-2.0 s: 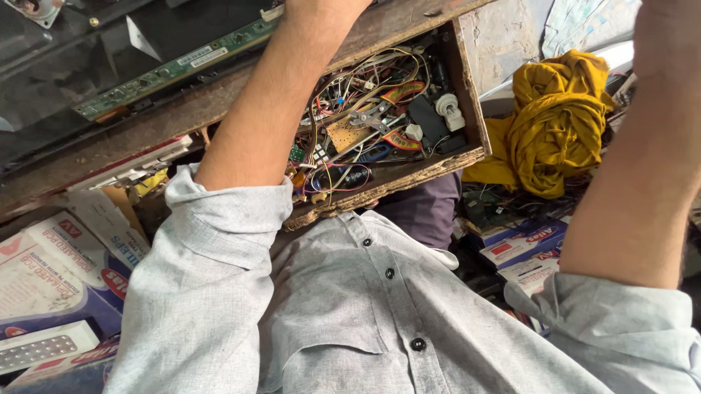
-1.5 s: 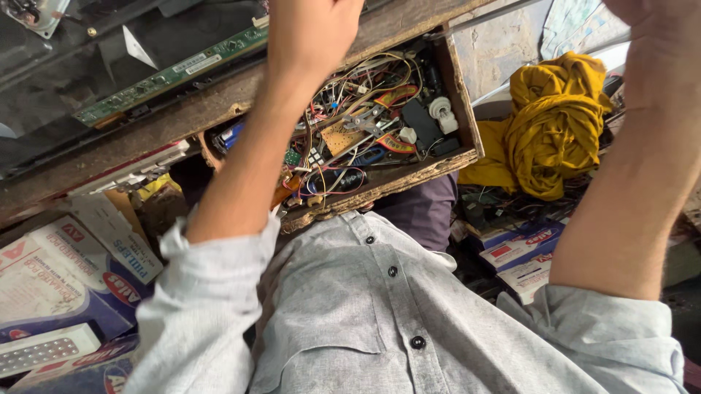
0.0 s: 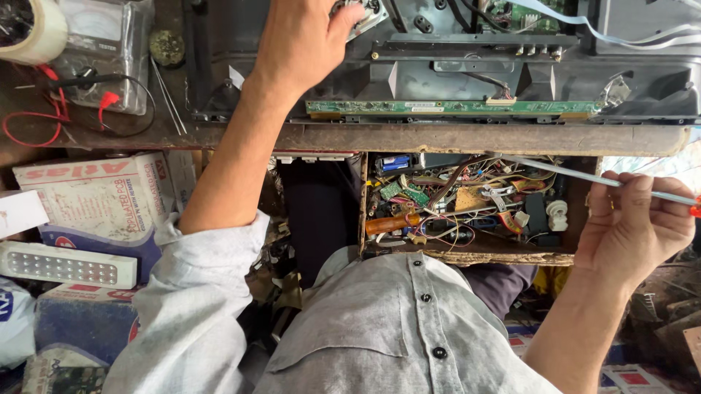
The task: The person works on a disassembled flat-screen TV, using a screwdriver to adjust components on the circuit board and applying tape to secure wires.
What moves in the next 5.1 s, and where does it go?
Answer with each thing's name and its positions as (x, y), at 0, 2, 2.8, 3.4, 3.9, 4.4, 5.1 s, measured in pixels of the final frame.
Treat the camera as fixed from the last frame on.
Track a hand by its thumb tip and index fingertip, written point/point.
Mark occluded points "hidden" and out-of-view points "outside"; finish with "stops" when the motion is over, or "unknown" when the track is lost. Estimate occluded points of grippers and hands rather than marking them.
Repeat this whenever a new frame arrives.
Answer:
long screwdriver with red-orange handle: (641, 192) (633, 187) (628, 184) (660, 199) (673, 222) (674, 227) outside
tiny dark screw: hidden hidden hidden (490, 120) (522, 144) (520, 149) (564, 118)
right hand: (636, 184)/(634, 194) (632, 182)/(635, 191) (646, 180)/(642, 188) (664, 197)/(679, 204) (664, 212)/(679, 220) (660, 215)/(686, 222) outside

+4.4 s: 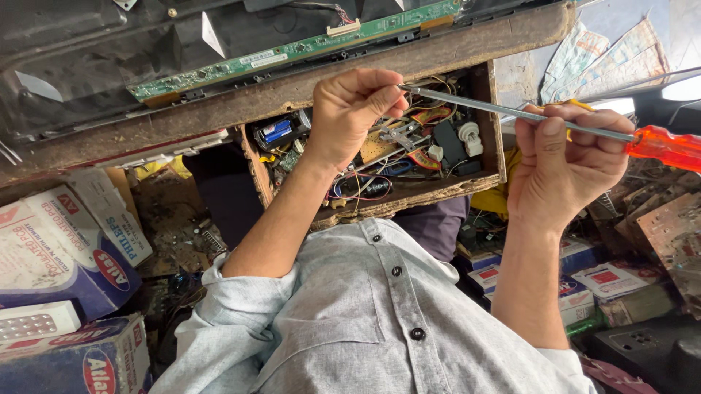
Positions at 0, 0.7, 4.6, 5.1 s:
long screwdriver with red-orange handle: (570, 126) (596, 38) hidden hidden
tiny dark screw: (405, 88) (439, 40) hidden hidden
left hand: (394, 91)/(397, 80) (387, 61)/(381, 55) (379, 42)/(373, 33) (379, 43)/(375, 35)
right hand: (553, 117)/(580, 117) (604, 43)/(626, 42) unknown

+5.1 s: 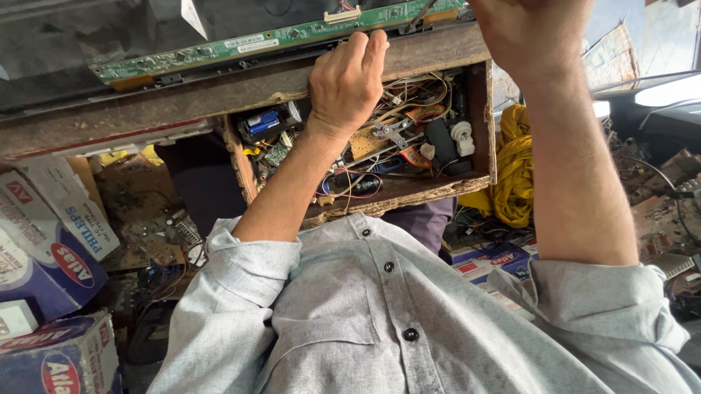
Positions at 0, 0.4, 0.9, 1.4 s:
left hand: (382, 41)/(379, 32) (378, 40)/(372, 31) (275, 68)/(270, 68) unknown

